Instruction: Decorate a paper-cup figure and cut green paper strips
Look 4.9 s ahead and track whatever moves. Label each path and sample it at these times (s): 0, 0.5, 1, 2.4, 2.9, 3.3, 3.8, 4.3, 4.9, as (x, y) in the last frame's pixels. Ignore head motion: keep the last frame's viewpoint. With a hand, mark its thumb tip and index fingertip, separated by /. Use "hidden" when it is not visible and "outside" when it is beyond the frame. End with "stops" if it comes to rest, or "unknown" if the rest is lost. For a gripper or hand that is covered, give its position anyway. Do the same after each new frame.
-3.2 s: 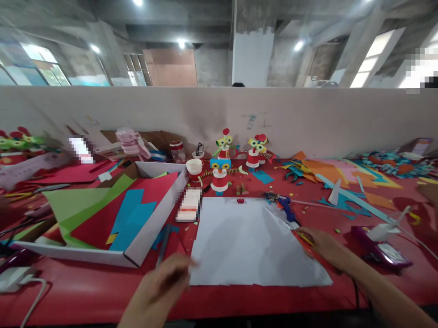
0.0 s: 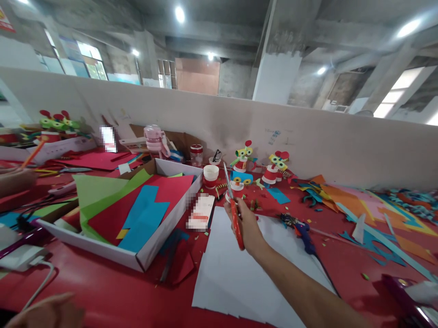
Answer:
scissors with red and yellow handles: hidden (241, 192) (244, 182) hidden hidden hidden (270, 259) stops
paper-cup figure with blue face: hidden (241, 186) (234, 193) (234, 186) (237, 187) stops

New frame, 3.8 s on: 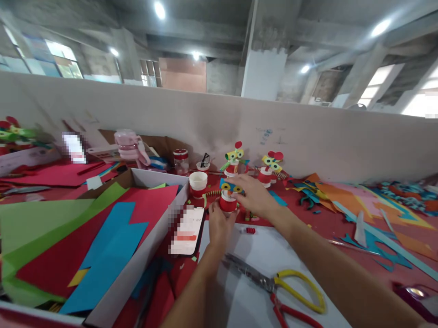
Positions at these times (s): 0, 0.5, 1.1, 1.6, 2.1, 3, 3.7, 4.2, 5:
paper-cup figure with blue face: (229, 197) (229, 196) (230, 198) (208, 188) (230, 195) stops
small red folded paper piece: (250, 231) (250, 231) (250, 231) (250, 231) (252, 236) (255, 248) (253, 239) (252, 241) (252, 243)
left hand: (234, 208)/(222, 198) (236, 208)/(221, 199) (234, 209)/(221, 198) (221, 199)/(207, 192) (236, 209)/(222, 198) (232, 217)/(220, 205) (225, 254)/(230, 236) (195, 254)/(188, 234) (183, 303)/(175, 280)
right hand: (232, 192)/(223, 179) (238, 192)/(225, 174) (266, 230)/(258, 228) (263, 239)/(255, 236) (257, 246)/(245, 234) (258, 252)/(248, 248) (252, 246)/(249, 236) (257, 247)/(250, 238) (226, 260)/(220, 249)

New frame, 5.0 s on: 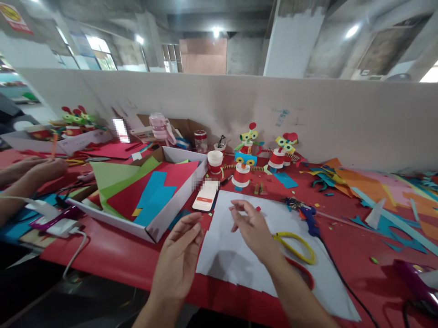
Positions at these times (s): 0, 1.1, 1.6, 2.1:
scissors with red and yellow handles: (279, 244) (267, 243) (258, 199) (250, 191)
left hand: (201, 223)/(196, 215) (229, 177)/(228, 186) unknown
right hand: (232, 210)/(229, 206) (281, 264)/(271, 237) (255, 204)/(259, 208) (246, 192)/(253, 198)

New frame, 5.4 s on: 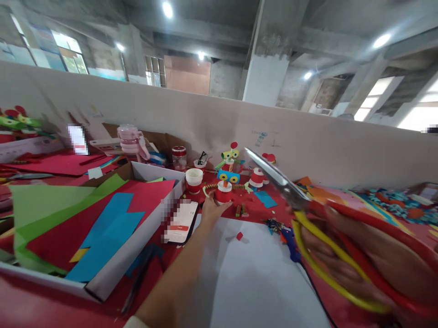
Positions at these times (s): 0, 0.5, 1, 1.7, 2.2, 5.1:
left hand: (230, 202)/(219, 192) (229, 205)/(219, 194) (205, 213)/(206, 203) (206, 227)/(203, 221) (206, 204)/(202, 210) unknown

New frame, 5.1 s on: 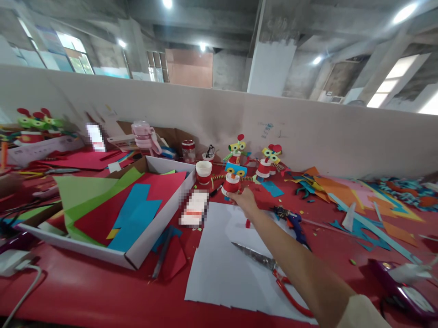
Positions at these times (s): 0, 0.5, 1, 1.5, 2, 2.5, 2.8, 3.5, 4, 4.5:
scissors with red and yellow handles: (272, 264) (272, 264) (272, 264) (272, 264) (274, 268) (263, 288) (258, 288) (256, 263) (266, 263) (257, 266)
right hand: (230, 188)/(232, 188) (255, 215)/(250, 214) (241, 312)/(223, 309) (297, 286)/(286, 269) (296, 288)/(275, 258) (269, 308)/(270, 276) (268, 309)/(268, 278) (264, 286)/(267, 261) (272, 284)/(278, 260) (263, 286)/(269, 261)

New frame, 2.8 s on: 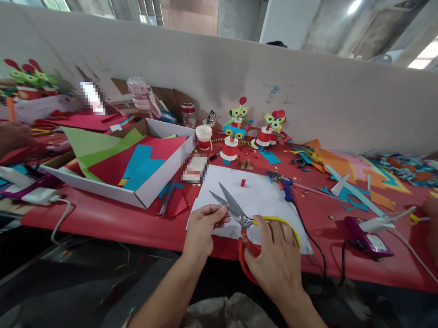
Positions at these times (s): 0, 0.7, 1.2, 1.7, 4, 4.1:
scissors with red and yellow handles: (244, 221) (245, 207) (253, 207) (245, 208) (264, 206) (258, 210)
left hand: (230, 207)/(224, 211) (228, 192)/(230, 203) (224, 189)/(225, 190) (220, 190)/(220, 193) (226, 231)/(227, 220) (263, 213)/(258, 214)
right hand: (251, 238)/(254, 219) (250, 224)/(255, 207) (257, 223)/(265, 207) (249, 224)/(256, 207) (281, 212)/(251, 212) (274, 221)/(250, 221)

